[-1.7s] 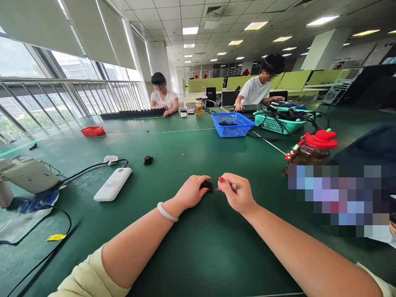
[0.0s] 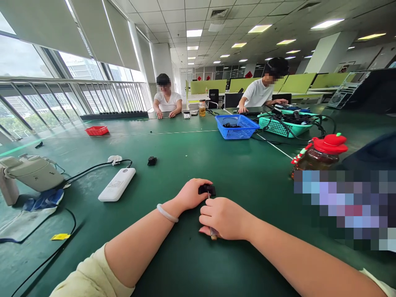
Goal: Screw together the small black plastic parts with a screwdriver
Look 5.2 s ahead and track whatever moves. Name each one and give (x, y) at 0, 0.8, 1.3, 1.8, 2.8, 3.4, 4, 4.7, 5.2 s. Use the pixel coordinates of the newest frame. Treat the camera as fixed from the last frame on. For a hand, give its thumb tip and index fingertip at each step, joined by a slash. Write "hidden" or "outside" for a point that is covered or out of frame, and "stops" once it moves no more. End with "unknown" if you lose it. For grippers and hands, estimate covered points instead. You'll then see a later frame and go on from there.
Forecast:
small precision screwdriver: (211, 217) (218, 209) (225, 195) (231, 186) (231, 180) (231, 177) (224, 175) (223, 179) (218, 182)
left hand: (206, 194)/(213, 185) (206, 194)/(213, 186) (209, 194)/(213, 186) (208, 194)/(213, 183) (208, 195)/(209, 174) (209, 196)/(211, 173) (209, 196)/(213, 185) stops
right hand: (201, 226)/(210, 224) (209, 208)/(217, 214) (215, 194)/(223, 204) (229, 177)/(228, 193) (236, 167)/(230, 183) (230, 168)/(231, 178) (222, 171)/(227, 164) (221, 179)/(224, 170) (214, 183)/(215, 177)

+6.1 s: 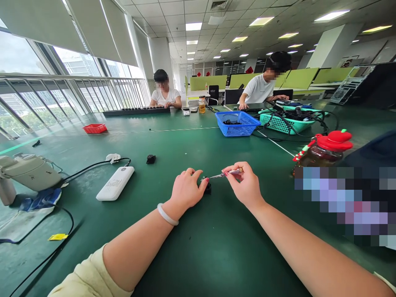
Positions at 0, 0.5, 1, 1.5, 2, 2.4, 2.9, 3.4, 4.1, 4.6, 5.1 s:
small precision screwdriver: (226, 174) (228, 177) (224, 180) (221, 180) stops
black plastic housing: (207, 188) (176, 178) (151, 171) (146, 174) (141, 177) (138, 180) stops
small black part with green circuit board: (204, 179) hidden hidden hidden (142, 163) (135, 164) (134, 169) hidden hidden hidden hidden
left hand: (206, 180)/(203, 174) (204, 181)/(209, 181) (149, 172)/(155, 168) (150, 167)/(151, 163) (144, 165)/(145, 159) (134, 163)/(139, 158) (134, 172)/(140, 165) (136, 175)/(142, 169) (134, 175)/(143, 172) (134, 176)/(144, 173) (131, 177)/(143, 174)
right hand: (225, 172)/(232, 171) (226, 175)/(231, 172) (224, 177)/(227, 175) (221, 178)/(224, 177) stops

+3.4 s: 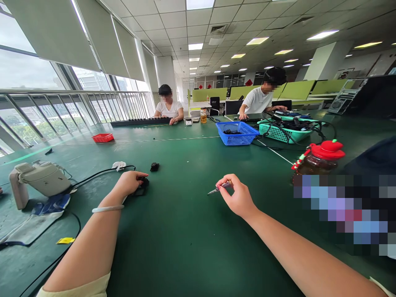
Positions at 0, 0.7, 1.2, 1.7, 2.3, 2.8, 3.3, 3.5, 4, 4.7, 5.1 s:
black plastic housing: (142, 187) (142, 187) (143, 187) (142, 187) (143, 188) (143, 188) (143, 188) (143, 188) (144, 184) (148, 182) (186, 183)
left hand: (141, 182)/(147, 176) (139, 182)/(148, 178) (139, 182)/(148, 180) (136, 183)/(147, 181) (144, 169)/(141, 174) (149, 172)/(141, 182) (152, 175)/(141, 183) (150, 174)/(140, 181) (143, 189)/(141, 189) (149, 184)/(147, 176) (185, 183)/(180, 180)

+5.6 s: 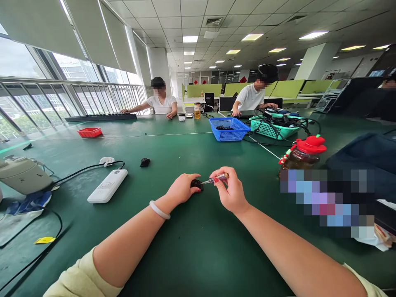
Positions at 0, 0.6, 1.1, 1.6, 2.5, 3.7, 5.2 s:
small precision screwdriver: (215, 180) (205, 200) (195, 208) (204, 200) (218, 184) (214, 185) (209, 171)
right hand: (216, 178)/(217, 174) (202, 197)/(198, 200) (194, 211)/(191, 211) (200, 198)/(200, 201) (215, 178)/(215, 186) (206, 183)/(207, 191) (204, 175)/(205, 174)

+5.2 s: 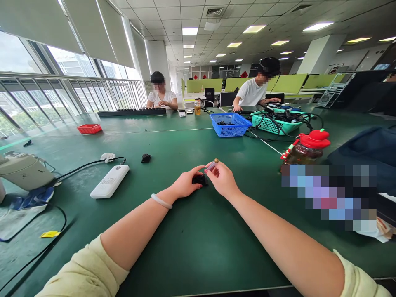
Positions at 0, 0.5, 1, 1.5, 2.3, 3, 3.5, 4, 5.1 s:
small precision screwdriver: (211, 166) (214, 169) (211, 170) (209, 169) (211, 167) (218, 166) (220, 166) (220, 168) (218, 169)
black plastic housing: (199, 179) (199, 180) (199, 180) (199, 180) (201, 179) (200, 181) (171, 175) (150, 170) (132, 176)
small black part with green circuit board: hidden hidden hidden hidden hidden (199, 176) hidden hidden (133, 163)
left hand: (200, 186)/(205, 166) (200, 186)/(206, 169) (200, 186)/(207, 172) (200, 186)/(208, 172) (200, 182)/(208, 172) (192, 180)/(197, 174) (204, 183)/(205, 184) (148, 175)/(155, 168) (131, 158)/(134, 159)
right hand: (206, 169)/(207, 169) (213, 170)/(217, 157) (210, 172)/(211, 164) (208, 171)/(209, 160) (211, 166)/(214, 159) (223, 163)/(224, 159) (223, 164)/(224, 158) (223, 165)/(224, 160) (220, 167)/(221, 160)

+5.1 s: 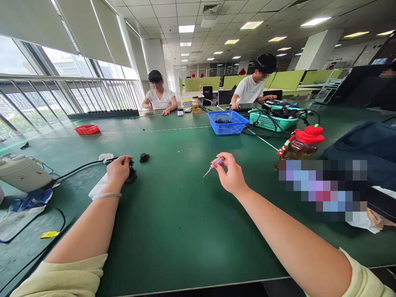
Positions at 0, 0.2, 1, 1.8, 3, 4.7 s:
small black part with green circuit board: (131, 163) (130, 162) hidden (127, 159) (117, 155) hidden
left hand: (129, 157)/(132, 159) (129, 158)/(132, 160) (133, 163)/(127, 169) (128, 163)/(127, 157) (113, 156)/(113, 152) (141, 170)/(132, 165)

